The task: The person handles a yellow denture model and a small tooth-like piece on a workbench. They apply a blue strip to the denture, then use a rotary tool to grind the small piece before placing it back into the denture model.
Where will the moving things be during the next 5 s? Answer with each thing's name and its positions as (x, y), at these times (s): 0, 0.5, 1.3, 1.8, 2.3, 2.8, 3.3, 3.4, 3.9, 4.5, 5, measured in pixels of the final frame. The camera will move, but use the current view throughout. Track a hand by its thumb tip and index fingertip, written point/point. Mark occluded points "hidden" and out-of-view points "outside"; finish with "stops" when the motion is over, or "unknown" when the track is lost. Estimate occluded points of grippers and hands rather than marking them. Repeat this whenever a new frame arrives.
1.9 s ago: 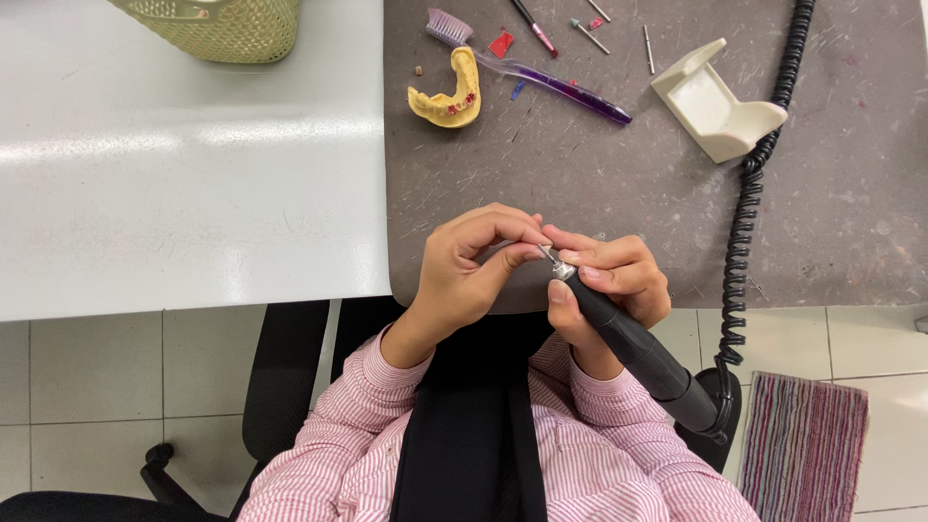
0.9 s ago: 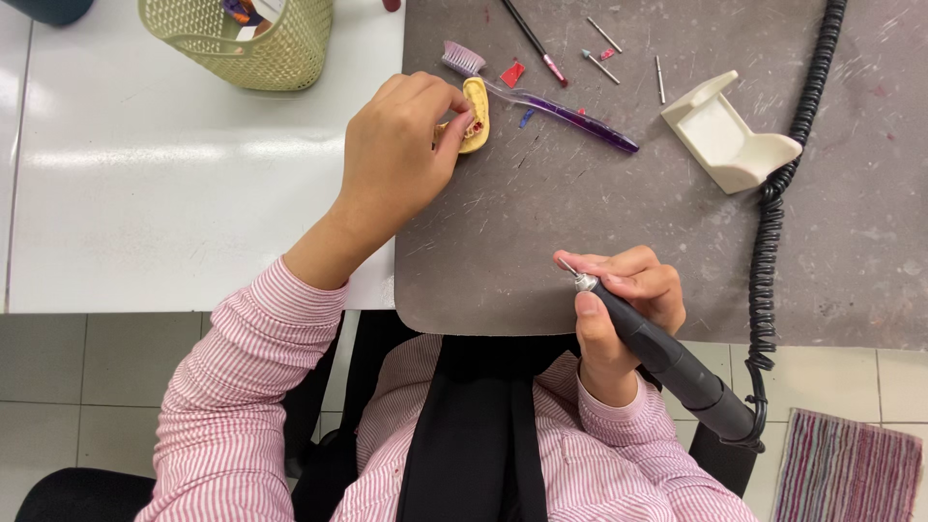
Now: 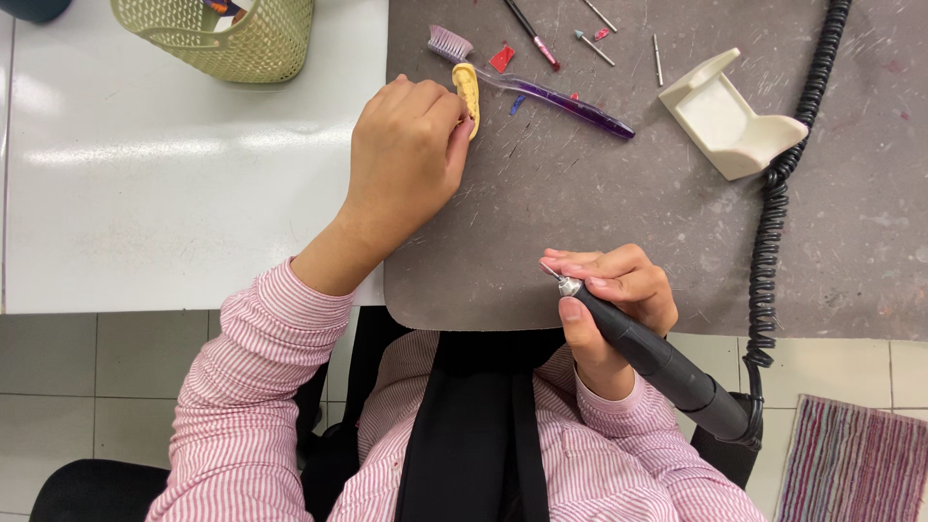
black rotary tool with coiled cord: (655, 361) (655, 360) (653, 360) (654, 360) (656, 357) (658, 359) (670, 366) (703, 361) (809, 87) (751, 88) (751, 88)
yellow denture model: (467, 110) (467, 110) (467, 110) (467, 110) (467, 110) (467, 110) (461, 120) (464, 126) (477, 142) (461, 148) (461, 148)
left hand: (466, 122)/(456, 122) (455, 122)/(452, 108) (457, 111)/(448, 115) (454, 116)/(456, 113) (456, 122)/(461, 104) (447, 120)/(451, 113) (446, 122)/(448, 93) (449, 125)/(453, 99) (452, 120)/(447, 108) (390, 62)/(386, 65) (407, 68)/(383, 67)
right hand: (566, 291)/(598, 280) (568, 295)/(597, 285) (565, 294)/(594, 282) (567, 294)/(595, 281) (566, 291)/(595, 279) (564, 294)/(593, 282) (575, 293)/(596, 281) (605, 289)/(607, 282) (746, 163)/(814, 174) outside outside

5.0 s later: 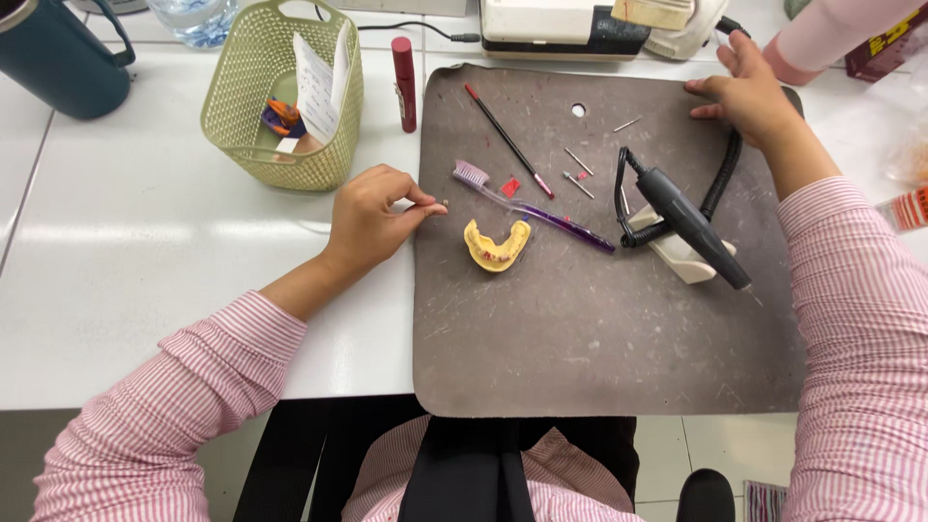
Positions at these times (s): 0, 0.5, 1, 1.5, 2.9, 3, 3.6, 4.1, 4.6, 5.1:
yellow denture model: (496, 252) (496, 252) (496, 252) (496, 252) (496, 252) (496, 252) (483, 278) (480, 273) (487, 266) (489, 266)
small brownish tooth-like piece: (444, 203) (444, 203) hidden hidden (502, 276) (506, 273) (499, 287) (499, 282) hidden hidden
left hand: (437, 208)/(418, 205) (421, 192)/(426, 182) (434, 186)/(496, 207) (419, 148)/(465, 191) (484, 267)/(497, 267) (479, 265)/(497, 256) (486, 310)/(488, 243) (489, 304)/(488, 234) (495, 291)/(481, 243) (494, 287)/(488, 252)
right hand: (698, 83)/(735, 27) (696, 72)/(719, 13) (643, 180)/(644, 170) (559, 174)/(544, 113) (500, 276)/(505, 264) (502, 269)/(511, 260) (503, 289)/(502, 274) (498, 289)/(495, 266) (508, 288)/(499, 260) (504, 285)/(501, 256)

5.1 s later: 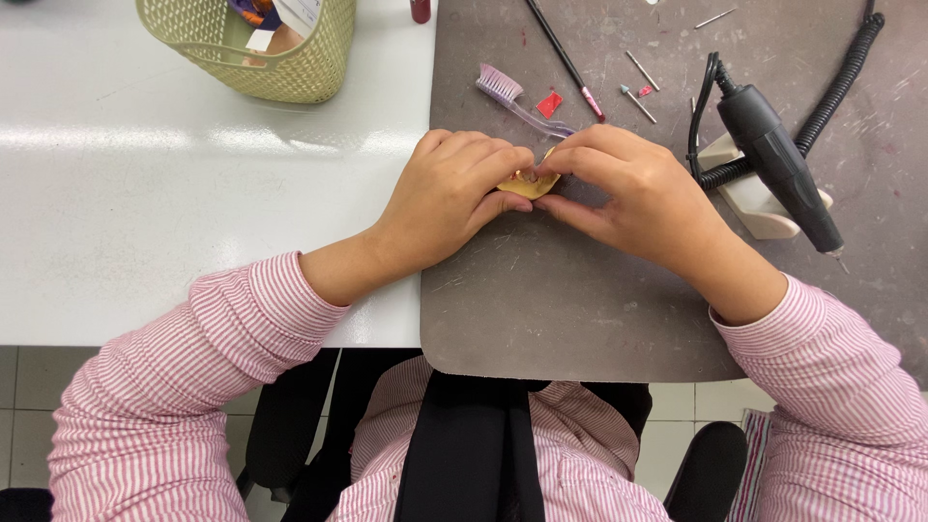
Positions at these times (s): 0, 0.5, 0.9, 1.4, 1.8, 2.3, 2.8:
yellow denture model: (528, 181) (526, 183) (524, 184) (529, 228) stops
left hand: (529, 206)/(526, 163) (535, 217)/(518, 152) (532, 214)/(517, 153) (478, 174)/(495, 166) (540, 269)/(518, 261) (677, 505)/(725, 397) (567, 294)/(591, 318)
right hand: (543, 205)/(543, 168) (567, 195)/(573, 152) (615, 127)/(620, 117) (701, 145)/(704, 180) (538, 371)/(621, 262) (761, 422)/(853, 311) outside

